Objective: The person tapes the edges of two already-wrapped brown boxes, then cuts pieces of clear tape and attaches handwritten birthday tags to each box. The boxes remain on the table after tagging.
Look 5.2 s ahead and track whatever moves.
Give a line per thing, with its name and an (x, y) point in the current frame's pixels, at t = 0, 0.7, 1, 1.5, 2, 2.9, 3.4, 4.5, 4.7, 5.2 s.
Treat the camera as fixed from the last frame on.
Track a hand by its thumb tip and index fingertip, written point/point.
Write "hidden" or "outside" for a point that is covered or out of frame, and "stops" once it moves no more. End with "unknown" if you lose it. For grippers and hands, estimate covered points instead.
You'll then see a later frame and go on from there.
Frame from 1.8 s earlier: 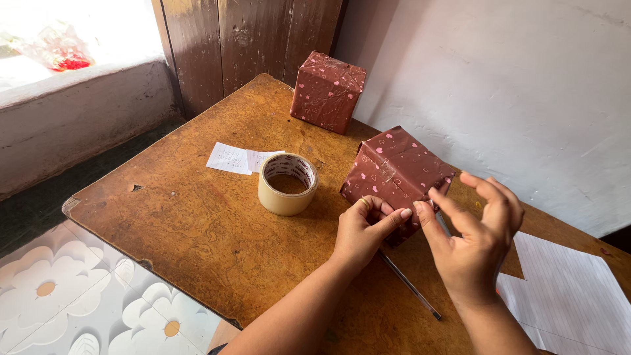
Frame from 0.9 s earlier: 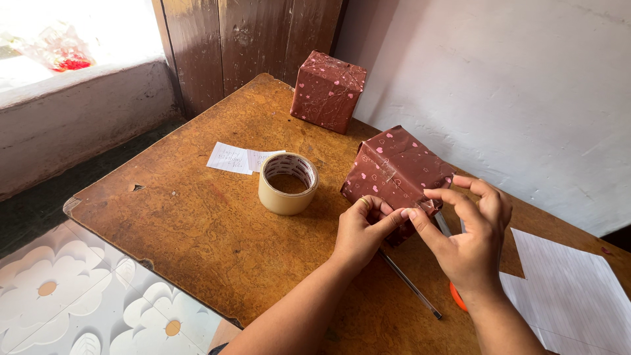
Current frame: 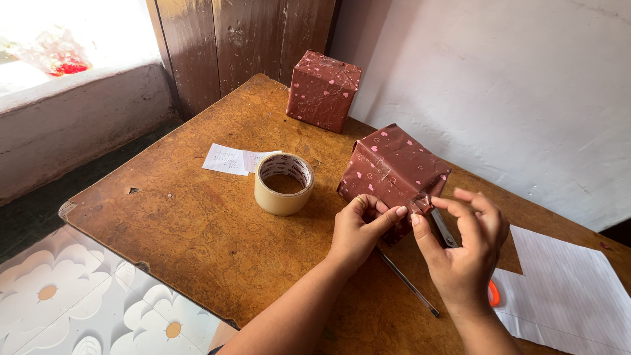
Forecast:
larger brown heart-patterned gift box: (393, 178) (392, 178) (392, 178) (400, 183) (408, 186) (397, 184) (400, 183) (410, 173) (411, 174) (406, 171)
left hand: (400, 211)/(386, 213) (397, 210)/(384, 214) (398, 211)/(385, 213) (347, 185)/(346, 172) (362, 184)/(360, 176) (373, 188)/(357, 178) (369, 185)/(358, 172) (372, 193)/(363, 170) (370, 193)/(364, 165) (363, 196)/(356, 174)
right hand: (414, 217)/(435, 204) (406, 215)/(426, 194) (413, 217)/(443, 182) (400, 226)/(413, 188) (455, 204)/(433, 197) (413, 187)/(438, 155) (437, 183)/(449, 161) (397, 216)/(411, 190) (400, 218)/(443, 177) (398, 212)/(439, 180)

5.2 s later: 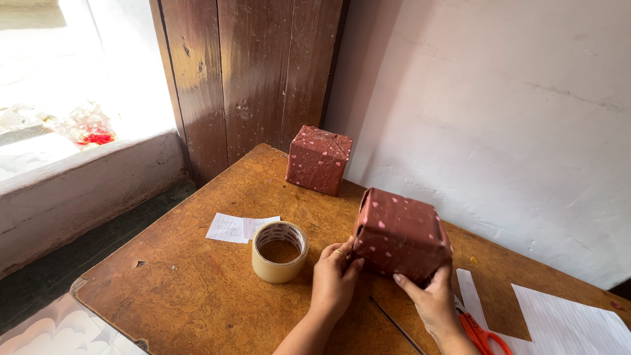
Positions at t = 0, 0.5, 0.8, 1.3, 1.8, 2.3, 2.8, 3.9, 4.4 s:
larger brown heart-patterned gift box: (400, 236) (401, 236) (402, 238) (406, 244) (412, 240) (416, 237) (417, 231) (415, 201) (412, 205)
smaller brown heart-patterned gift box: (318, 161) (318, 161) (318, 161) (318, 161) (318, 161) (318, 161) (318, 161) (321, 150) (341, 187)
left hand: (360, 261)/(353, 239) (366, 263)/(353, 237) (359, 267)/(349, 237) (350, 267)/(351, 234) (349, 274)/(352, 236) (351, 278)/(355, 235) (358, 282)/(362, 238) (345, 181)/(282, 159) (361, 227)/(295, 190)
right hand: (396, 276)/(434, 242) (401, 273)/(438, 243) (425, 275)/(448, 249) (460, 272)/(458, 246) (434, 276)/(482, 254) (433, 268)/(441, 252) (436, 259)/(446, 249) (406, 243)/(420, 253) (407, 243)/(420, 253)

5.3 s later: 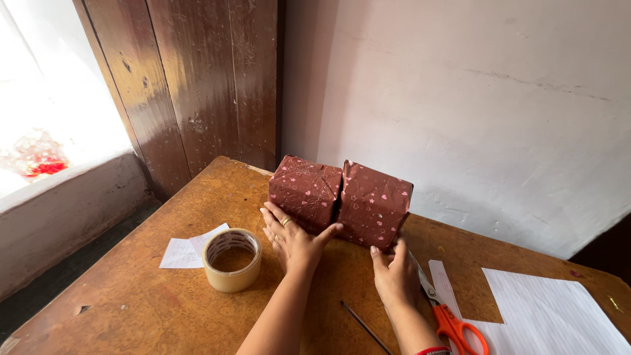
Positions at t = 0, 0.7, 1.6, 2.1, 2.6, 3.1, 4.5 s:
roll of clear tape: (233, 259) (233, 259) (252, 264) (270, 268) (270, 270) (269, 265) (265, 294)
left hand: (340, 226)/(265, 204) (281, 275)/(250, 242) (266, 290)/(228, 246) (272, 294)/(244, 245) (269, 294)/(248, 245) (261, 284)/(250, 246) (262, 271)/(266, 259)
right hand: (374, 251)/(397, 240) (389, 267)/(400, 261) (269, 295)/(286, 253) (306, 278)/(311, 256) (308, 269)/(308, 252) (307, 263)/(305, 253) (271, 297)/(280, 273)

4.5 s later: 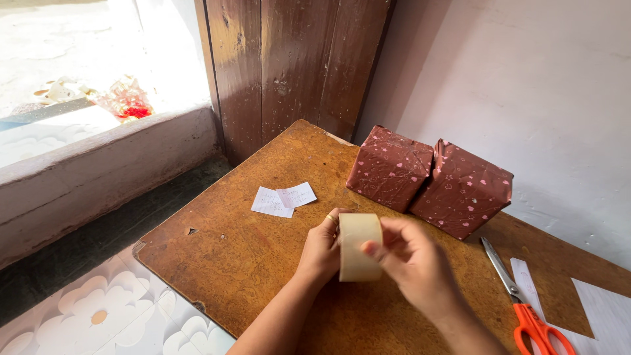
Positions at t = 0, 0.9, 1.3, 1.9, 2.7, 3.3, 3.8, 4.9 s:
roll of clear tape: (360, 247) (362, 247) (364, 249) (369, 258) (369, 256) (369, 257) (371, 261) (371, 264)
left hand: (352, 226)/(356, 216) (348, 228)/(344, 212) (349, 231)/(343, 210) (358, 235)/(354, 222) (359, 233)/(352, 220) (360, 235)/(352, 218) (364, 239)/(359, 228) (364, 240)/(359, 230)
right hand: (370, 249)/(375, 231) (359, 228)/(362, 222) (359, 241)/(368, 235) (374, 240)/(380, 234) (374, 244)/(377, 235) (374, 250)/(379, 246) (382, 254)/(376, 246) (393, 249)/(379, 238)

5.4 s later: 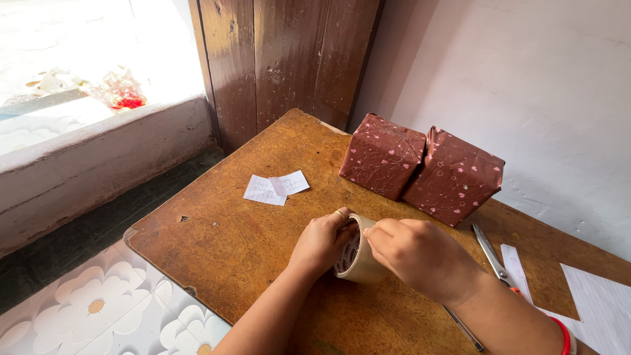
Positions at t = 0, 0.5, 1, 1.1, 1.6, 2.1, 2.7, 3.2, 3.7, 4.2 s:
roll of clear tape: (362, 248) (362, 246) (363, 248) (363, 247) (364, 238) (364, 218) (375, 231) (365, 227) stops
left hand: (355, 227)/(350, 211) (356, 226)/(350, 210) (359, 226)/(351, 213) (357, 225)/(351, 214) (346, 221)/(346, 208) (337, 229)/(335, 184) (375, 252)/(372, 212) (361, 231)/(355, 209) (360, 232)/(348, 213) (365, 229)/(344, 206)
right hand: (382, 245)/(385, 249) (374, 241)/(383, 239) (378, 249)/(378, 232) (373, 248)/(373, 234) (377, 232)/(380, 220) (359, 253)/(391, 213) (389, 237)/(409, 222) (379, 240)/(356, 234) (369, 245)/(352, 231) (367, 246)/(358, 229)

